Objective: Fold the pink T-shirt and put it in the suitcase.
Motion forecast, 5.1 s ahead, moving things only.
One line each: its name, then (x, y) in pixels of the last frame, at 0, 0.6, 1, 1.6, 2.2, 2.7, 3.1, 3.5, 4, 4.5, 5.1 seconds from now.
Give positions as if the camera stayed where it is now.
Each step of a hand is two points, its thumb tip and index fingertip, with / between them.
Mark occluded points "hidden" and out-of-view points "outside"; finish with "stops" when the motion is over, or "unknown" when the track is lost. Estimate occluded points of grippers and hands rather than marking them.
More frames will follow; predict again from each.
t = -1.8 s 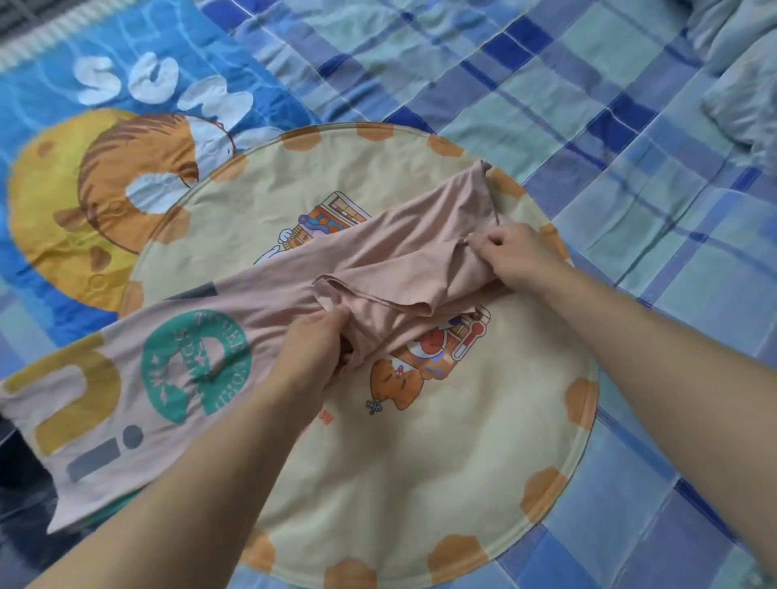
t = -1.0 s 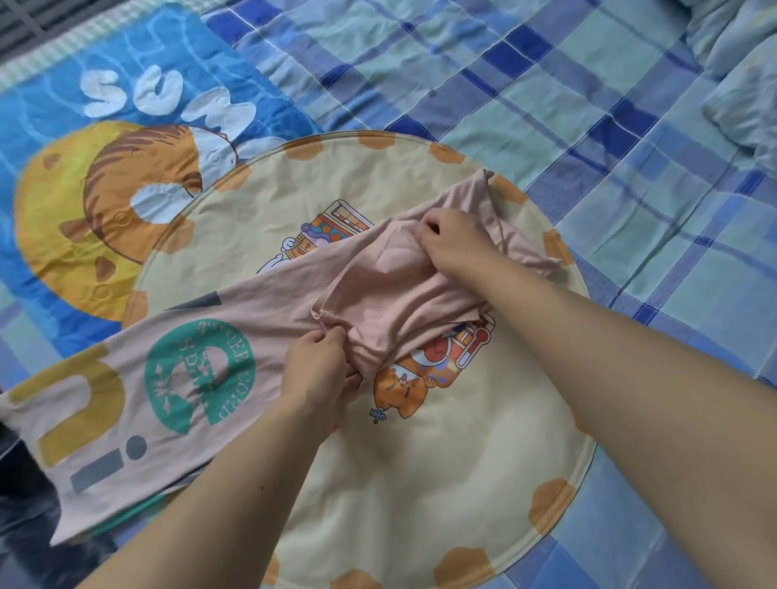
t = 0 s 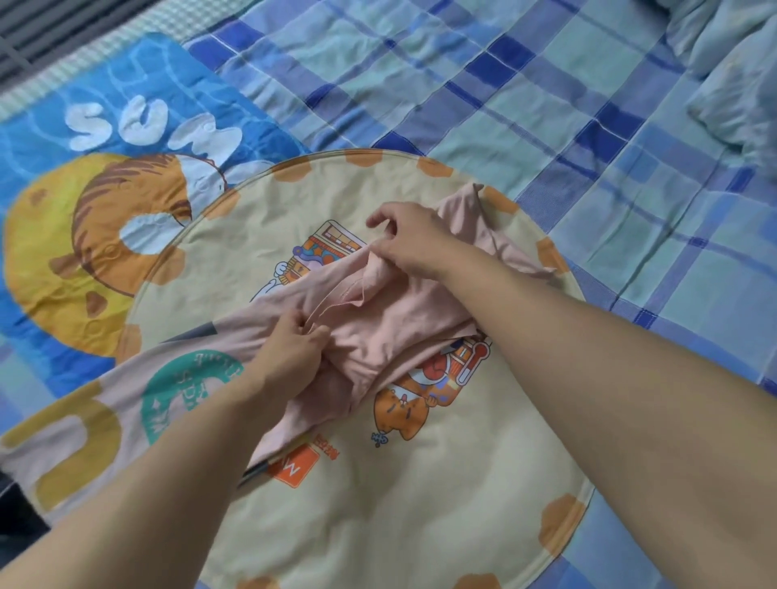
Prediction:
pink T-shirt: (285, 346) (274, 349) (275, 359) (267, 358) (294, 365) (236, 399) (145, 463) (289, 371) (305, 367) (279, 373) (299, 371)
left hand: (325, 326)/(322, 327) (331, 329)/(295, 330) (343, 367)/(340, 364) (386, 345)/(363, 297) (83, 438)/(33, 412) (11, 553)/(27, 524) (18, 507)/(4, 435) (213, 455)/(215, 396) (105, 405)/(105, 409) (215, 431)/(211, 376) (252, 421)/(244, 356)
right hand: (372, 241)/(367, 227) (474, 293)/(491, 307) (494, 293)/(501, 293) (447, 239)/(463, 204) (305, 381)/(318, 328) (263, 496)/(304, 441) (333, 487)/(344, 450) (411, 425)/(412, 395) (251, 464)/(286, 443) (280, 434)/(290, 435) (450, 262)/(443, 260)

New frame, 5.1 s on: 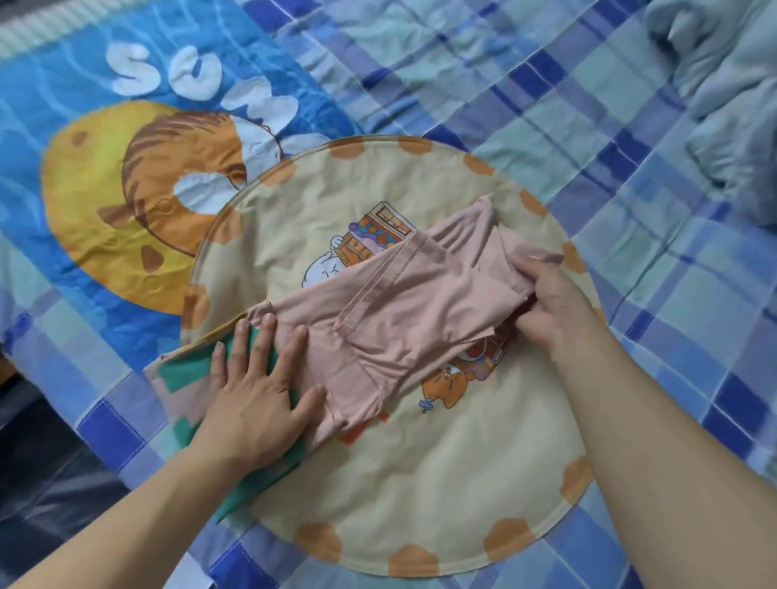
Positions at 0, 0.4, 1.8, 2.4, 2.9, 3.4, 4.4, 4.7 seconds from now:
pink T-shirt: (358, 340) (314, 373) (305, 369) (282, 414) (304, 544) (306, 537) (316, 425) outside
left hand: (317, 382)/(300, 323) (262, 407)/(257, 352) (187, 361)/(171, 352) (166, 507)/(175, 493) outside (208, 558)/outside (281, 427)/(269, 377) outside/(166, 575)
right hand: (502, 254)/(494, 251) (378, 426)/(351, 382) (262, 502)/(256, 411) (285, 550)/(259, 503) outside (401, 553)/(415, 540) (355, 426)/(381, 381) outside/(277, 556)

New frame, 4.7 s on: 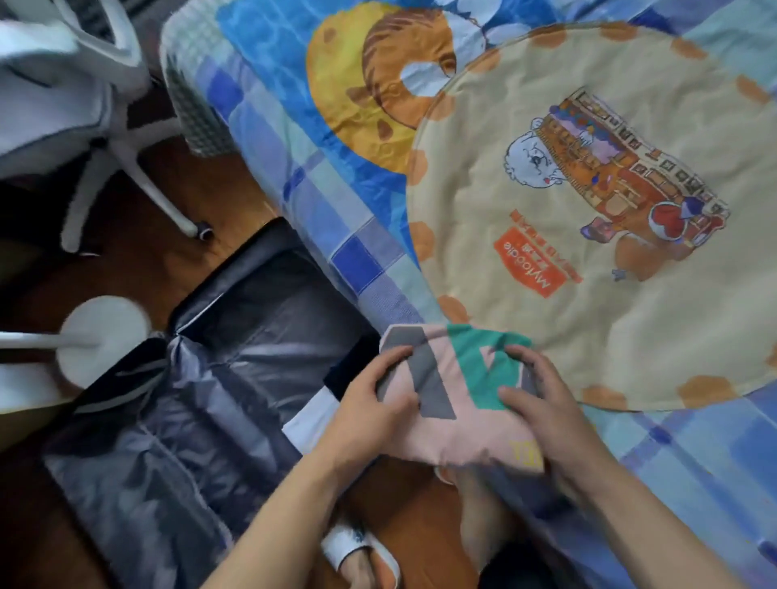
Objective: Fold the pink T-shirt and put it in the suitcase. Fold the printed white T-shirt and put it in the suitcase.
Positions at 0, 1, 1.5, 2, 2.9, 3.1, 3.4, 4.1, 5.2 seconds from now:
pink T-shirt: (459, 395) (360, 386) (359, 382) (369, 386) stops
left hand: (413, 400)/(418, 351) (336, 397)/(342, 384) (354, 410)/(359, 399) (333, 455)/(335, 434) unknown
right hand: (496, 399)/(500, 355) (390, 414)/(393, 391) (358, 405)/(358, 372) (372, 457)/(376, 437) outside outside outside unknown

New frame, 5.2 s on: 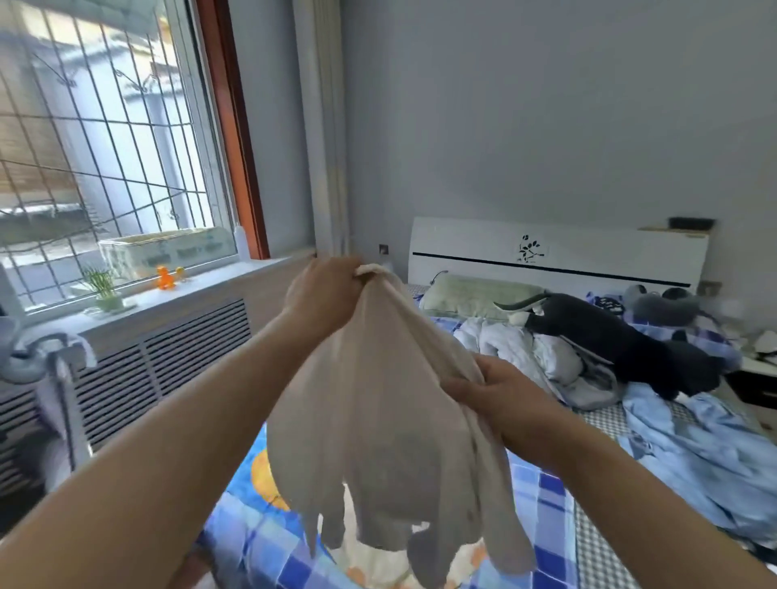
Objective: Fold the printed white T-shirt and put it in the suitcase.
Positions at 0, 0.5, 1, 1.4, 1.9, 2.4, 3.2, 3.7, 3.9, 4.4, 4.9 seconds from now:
printed white T-shirt: (395, 425) (439, 520) (448, 486) (447, 500) (453, 512) (429, 482) (419, 505) (497, 345) (485, 344) (434, 513) (429, 524)
left hand: (362, 274)/(360, 287) (431, 478)/(417, 454) (370, 427)/(379, 426) (416, 439)/(425, 433) (436, 354)/(447, 359) (424, 335)/(430, 330) (281, 367)/(291, 359) (361, 222)/(366, 217) (320, 259)/(314, 256) outside/(428, 581) outside
right hand: (442, 385)/(427, 382) (452, 380)/(445, 376) (492, 397)/(468, 390) (485, 406)/(463, 401) (465, 417)/(458, 386) (473, 402)/(471, 406) (528, 531)/(522, 523) (650, 294)/(662, 267) (608, 333)/(610, 303) (435, 586)/(420, 557) outside/(430, 543)

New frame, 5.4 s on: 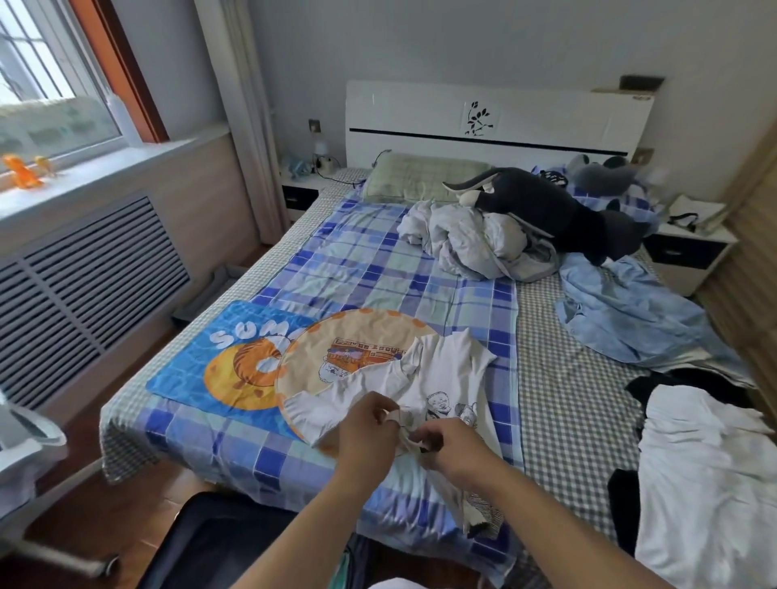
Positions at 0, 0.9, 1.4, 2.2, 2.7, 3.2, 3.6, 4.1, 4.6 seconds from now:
printed white T-shirt: (413, 398) (399, 407) (412, 495) (397, 132) (411, 333) (416, 399) (418, 418) (422, 408) (418, 417)
left hand: (387, 424)/(397, 414) (200, 463)/(205, 462) outside (164, 25)/outside (285, 405)/(291, 391) (310, 500)/(312, 494) (319, 553)/(325, 542) (388, 442)/(392, 443) (431, 399)/(416, 414)
right hand: (414, 459)/(408, 448) (557, 420)/(560, 424) outside/(583, 574) (602, 56)/(614, 26) (545, 376)/(536, 357) (545, 468)/(538, 459) (570, 514)/(559, 504) (546, 415)/(538, 419) (475, 345)/(487, 346)

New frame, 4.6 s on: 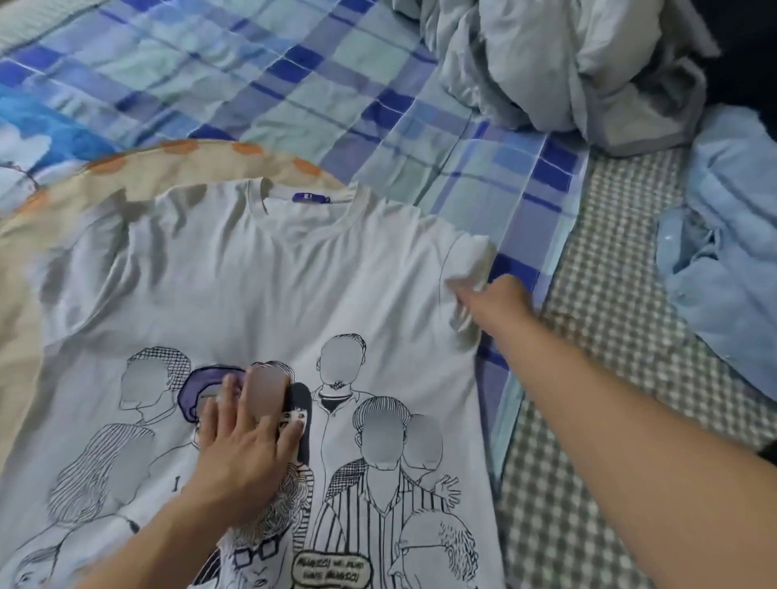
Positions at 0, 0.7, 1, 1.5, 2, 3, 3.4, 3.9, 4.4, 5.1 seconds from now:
printed white T-shirt: (279, 425) (292, 414) (283, 422) (279, 420) (274, 421) (251, 418) (271, 396) (272, 389) (254, 393) (221, 386)
left hand: (296, 421)/(284, 409) (302, 410)/(280, 372) (307, 410)/(290, 371) (308, 410)/(291, 375) (308, 413)/(292, 373) (302, 344)/(312, 321) (399, 262)/(404, 241) (362, 275)/(353, 285) (252, 257)/(266, 280) (222, 222)/(212, 227)
right hand: (457, 286)/(482, 292) (528, 314)/(536, 315) (543, 352)/(551, 326) (510, 266)/(525, 266) (542, 299)/(548, 328) (455, 297)/(464, 287) (457, 354)/(462, 357) (454, 336)/(463, 349) (440, 502)/(452, 463) outside

